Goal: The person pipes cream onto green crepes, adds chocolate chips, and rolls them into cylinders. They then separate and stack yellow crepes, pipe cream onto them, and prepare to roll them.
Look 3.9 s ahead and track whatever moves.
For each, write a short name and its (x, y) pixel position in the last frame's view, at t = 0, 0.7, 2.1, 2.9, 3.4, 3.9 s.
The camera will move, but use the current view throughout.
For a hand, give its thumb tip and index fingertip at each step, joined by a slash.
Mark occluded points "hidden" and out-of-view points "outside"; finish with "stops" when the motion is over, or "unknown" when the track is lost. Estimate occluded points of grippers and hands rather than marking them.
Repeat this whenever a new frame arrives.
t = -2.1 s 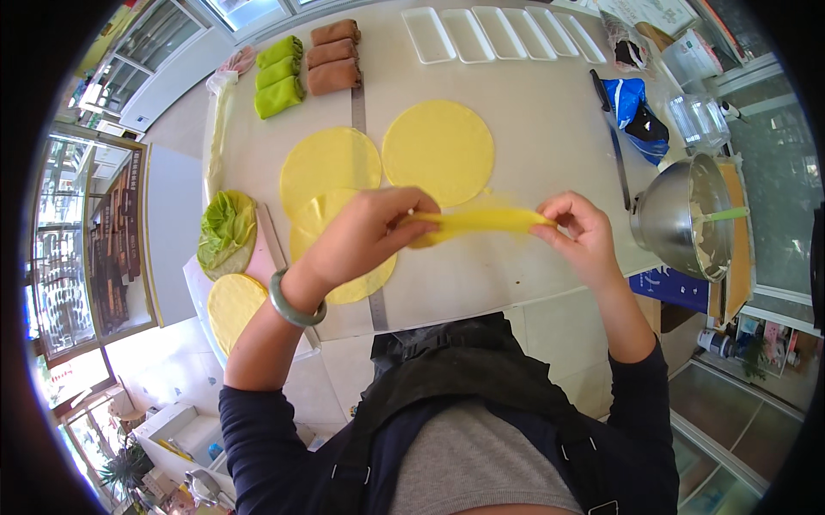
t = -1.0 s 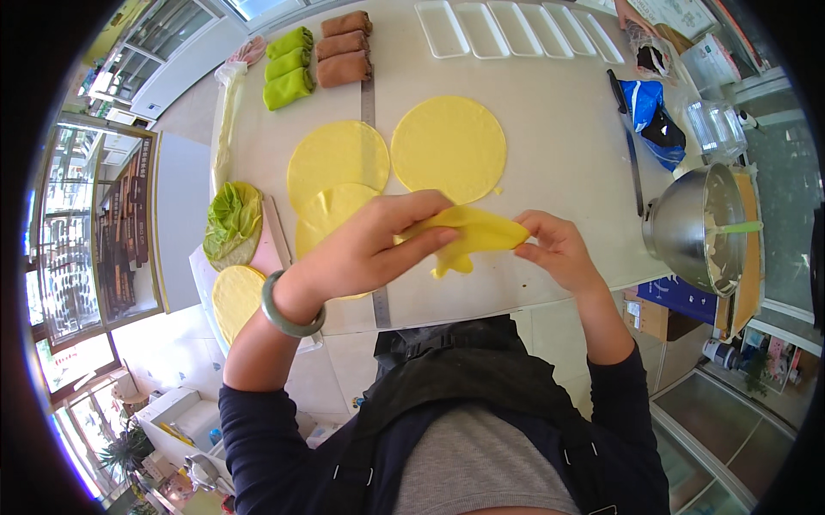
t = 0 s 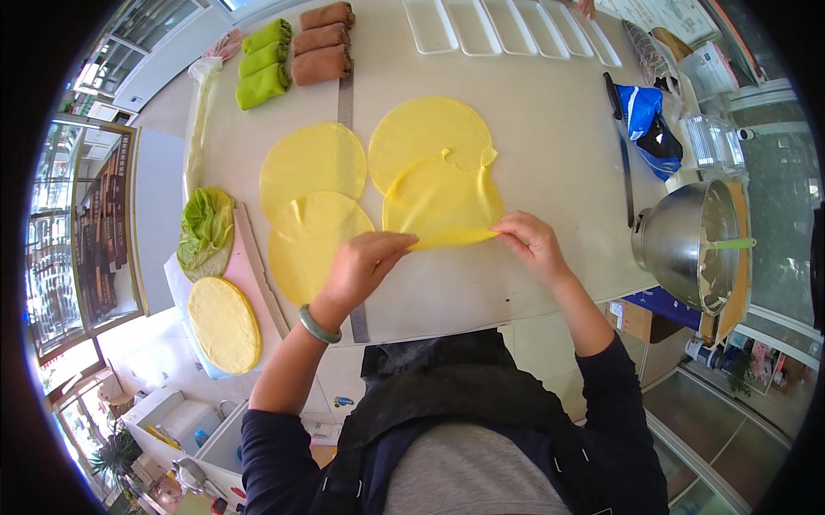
yellow crepe with torn edge: (442, 202) (447, 216) (444, 213) (458, 149) (437, 219) (438, 224)
left hand: (406, 251)/(412, 240) (402, 274)/(413, 255) (416, 274)/(412, 264) (399, 154)/(412, 135) (414, 281)/(432, 263) (438, 312)/(445, 278)
right hand: (499, 234)/(496, 228) (500, 271)/(485, 263) (482, 265)/(488, 259) (510, 153)/(505, 138) (490, 268)/(479, 258) (500, 229)/(504, 220)

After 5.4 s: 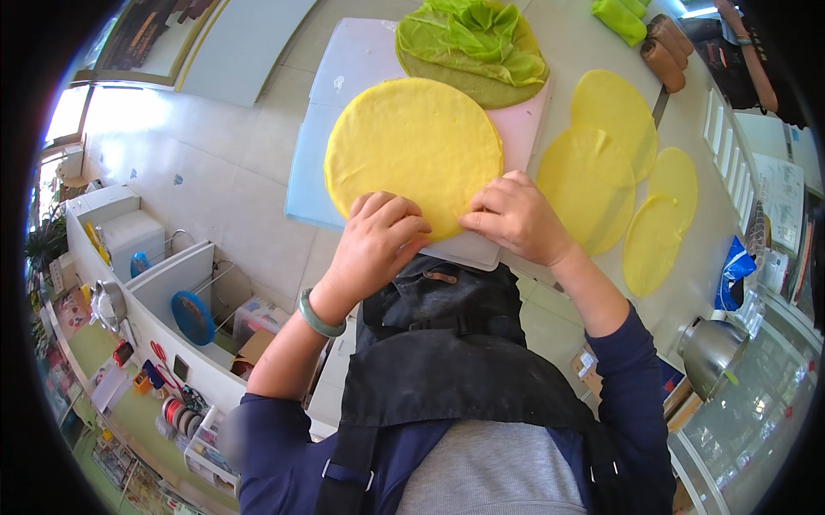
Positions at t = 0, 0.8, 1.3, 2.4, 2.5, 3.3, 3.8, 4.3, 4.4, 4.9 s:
round yellow crepe: (412, 157) (412, 157) (412, 157) (407, 154) (407, 154) (405, 144) (387, 63) hidden hidden (734, 307)
left hand: (419, 240)/(422, 231) (451, 236)/(441, 226) (458, 240)/(444, 229) (438, 200)/(428, 193) (430, 206)/(419, 198) (378, 187)/(372, 184) (351, 40)/(355, 48) outside (539, 118)/(570, 103) (718, 263)/(714, 261)
right hand: (477, 227)/(472, 222) (482, 226)/(472, 222) (473, 221)/(463, 211) (453, 206)/(457, 191) (447, 195)/(454, 183) (437, 144)/(441, 150) (421, 25)/(416, 38) outside (692, 168)/(675, 158) (725, 286)/(721, 284)

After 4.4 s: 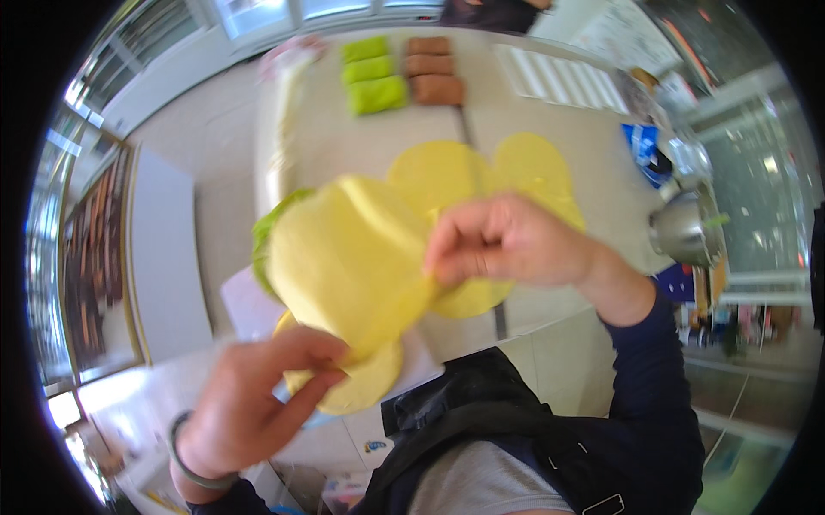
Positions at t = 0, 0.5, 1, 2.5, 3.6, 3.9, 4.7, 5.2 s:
round yellow crepe: (352, 264) (627, 209) (600, 177) stops
round yellow crepe: (355, 377) (355, 377) (355, 377) (355, 377) (327, 352) (327, 347) (292, 287) (635, 274)
left hand: (330, 372)/(335, 350) (612, 188)/(609, 187) (589, 206)/(589, 198) (390, 393)/(380, 387) (342, 368)/(337, 368) (331, 384)/(324, 384) (238, 368)/(228, 343) (618, 250)/(612, 251)
right hand: (444, 275)/(433, 275) (638, 187)/(634, 188) (610, 208)/(609, 204) (413, 355)/(405, 357) (351, 343)/(357, 338) (332, 326)/(338, 325) (376, 259)/(363, 252) (641, 247)/(641, 247)

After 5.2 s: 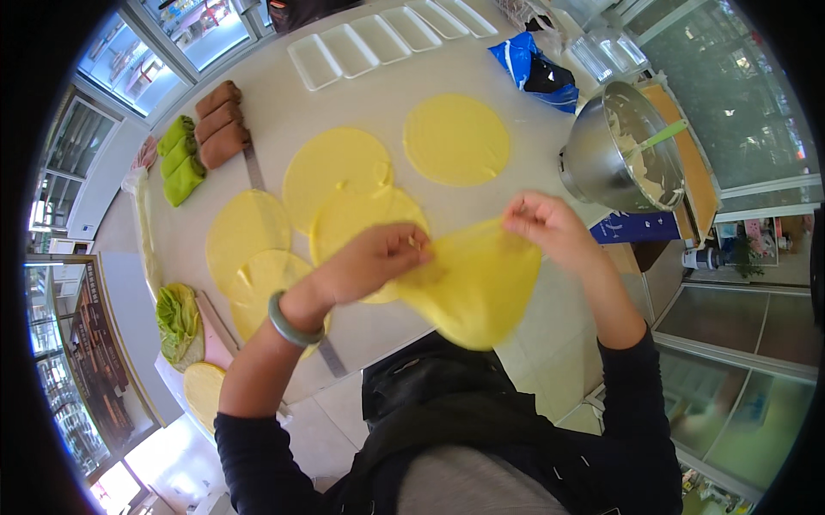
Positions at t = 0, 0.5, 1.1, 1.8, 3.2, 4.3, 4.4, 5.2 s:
round yellow crepe: (474, 281) (481, 177) (478, 195) (479, 196) (480, 205) (493, 200) stops
plastic piping bag of cream: (144, 232) (144, 232) (144, 232) (144, 232) (144, 232) (141, 225) (145, 222) (204, 184)
left hand: (427, 255)/(424, 257) (472, 223)/(473, 210) (476, 262)/(480, 241) (441, 156)/(437, 142) (445, 160)/(439, 156) (163, 271)/(145, 271) (165, 268)/(147, 268) (263, 374)/(236, 289)
right hand: (500, 224)/(501, 225) (521, 208)/(521, 201) (526, 246)/(519, 231) (503, 159)/(506, 150) (509, 164)/(516, 153) (526, 224)/(529, 187) (518, 237)/(523, 198) (172, 320)/(164, 300)

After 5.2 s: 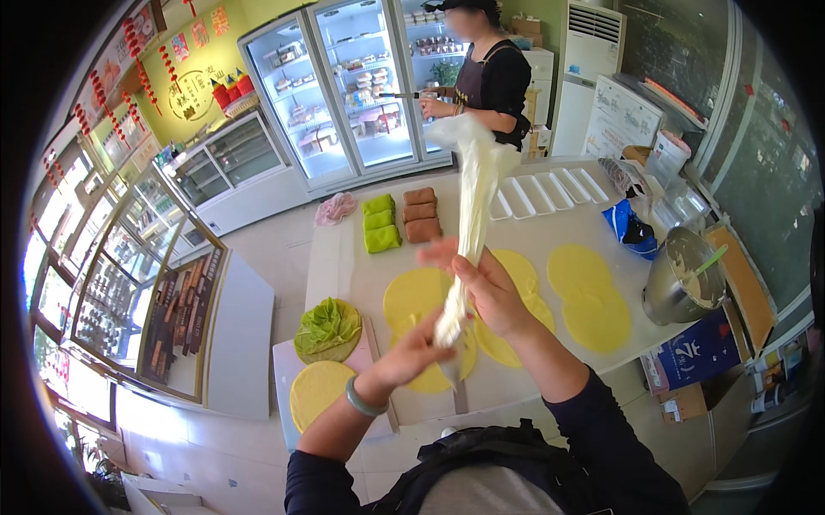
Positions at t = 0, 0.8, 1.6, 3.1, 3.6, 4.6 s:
plastic piping bag of cream: (470, 232) (518, 300) (471, 234) (469, 251) (495, 314) (665, 437)
left hand: (447, 350)/(452, 297) (588, 242)/(569, 253) (283, 400)/(295, 380) (291, 399)/(310, 382) (340, 387)/(354, 359) (631, 429)/(642, 417)
right hand: (461, 267)/(444, 264) (486, 358)/(496, 375) (420, 254)/(418, 275) (421, 262)/(423, 285) (433, 331)/(440, 352) (680, 435)/(685, 419)

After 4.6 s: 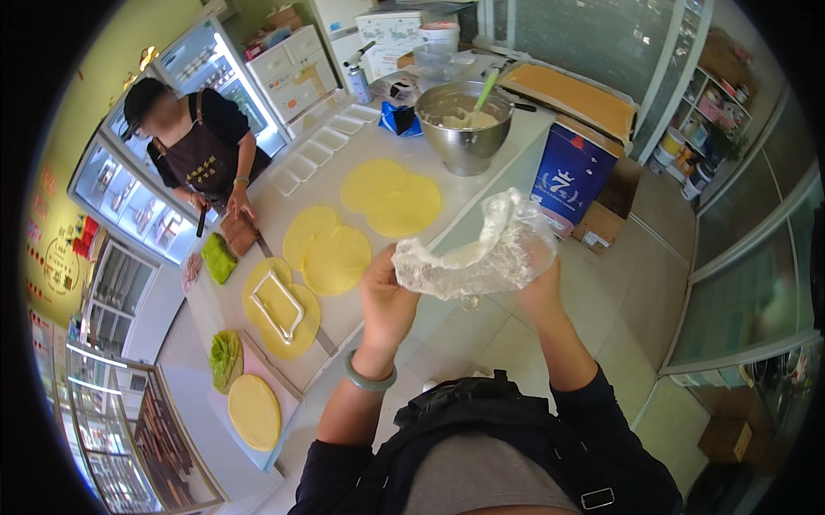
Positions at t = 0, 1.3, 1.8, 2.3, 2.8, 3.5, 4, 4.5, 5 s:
plastic piping bag of cream: (474, 257) (493, 305) (487, 301) (469, 326) (496, 235) (431, 249) (392, 211) (431, 179) (482, 170)
green spatula: (483, 94) (483, 94) (483, 94) (483, 94) (483, 94) (483, 94) (476, 117) (484, 107) (491, 103)
left hand: (431, 273)/(427, 255) (430, 281)/(440, 288) (417, 300)/(434, 280) (484, 311)/(503, 282) (498, 235)/(502, 200) (449, 213)/(435, 197) (392, 178)/(381, 182) (407, 167)/(395, 174) (464, 156)/(439, 161)
right hand: (502, 246)/(495, 229) (546, 298)/(536, 292) (547, 272)/(527, 263) (502, 247)/(491, 251) (519, 296)/(530, 277) (494, 272)/(479, 250) (483, 105)/(479, 107) (493, 95)/(491, 93) (495, 92)/(493, 101)

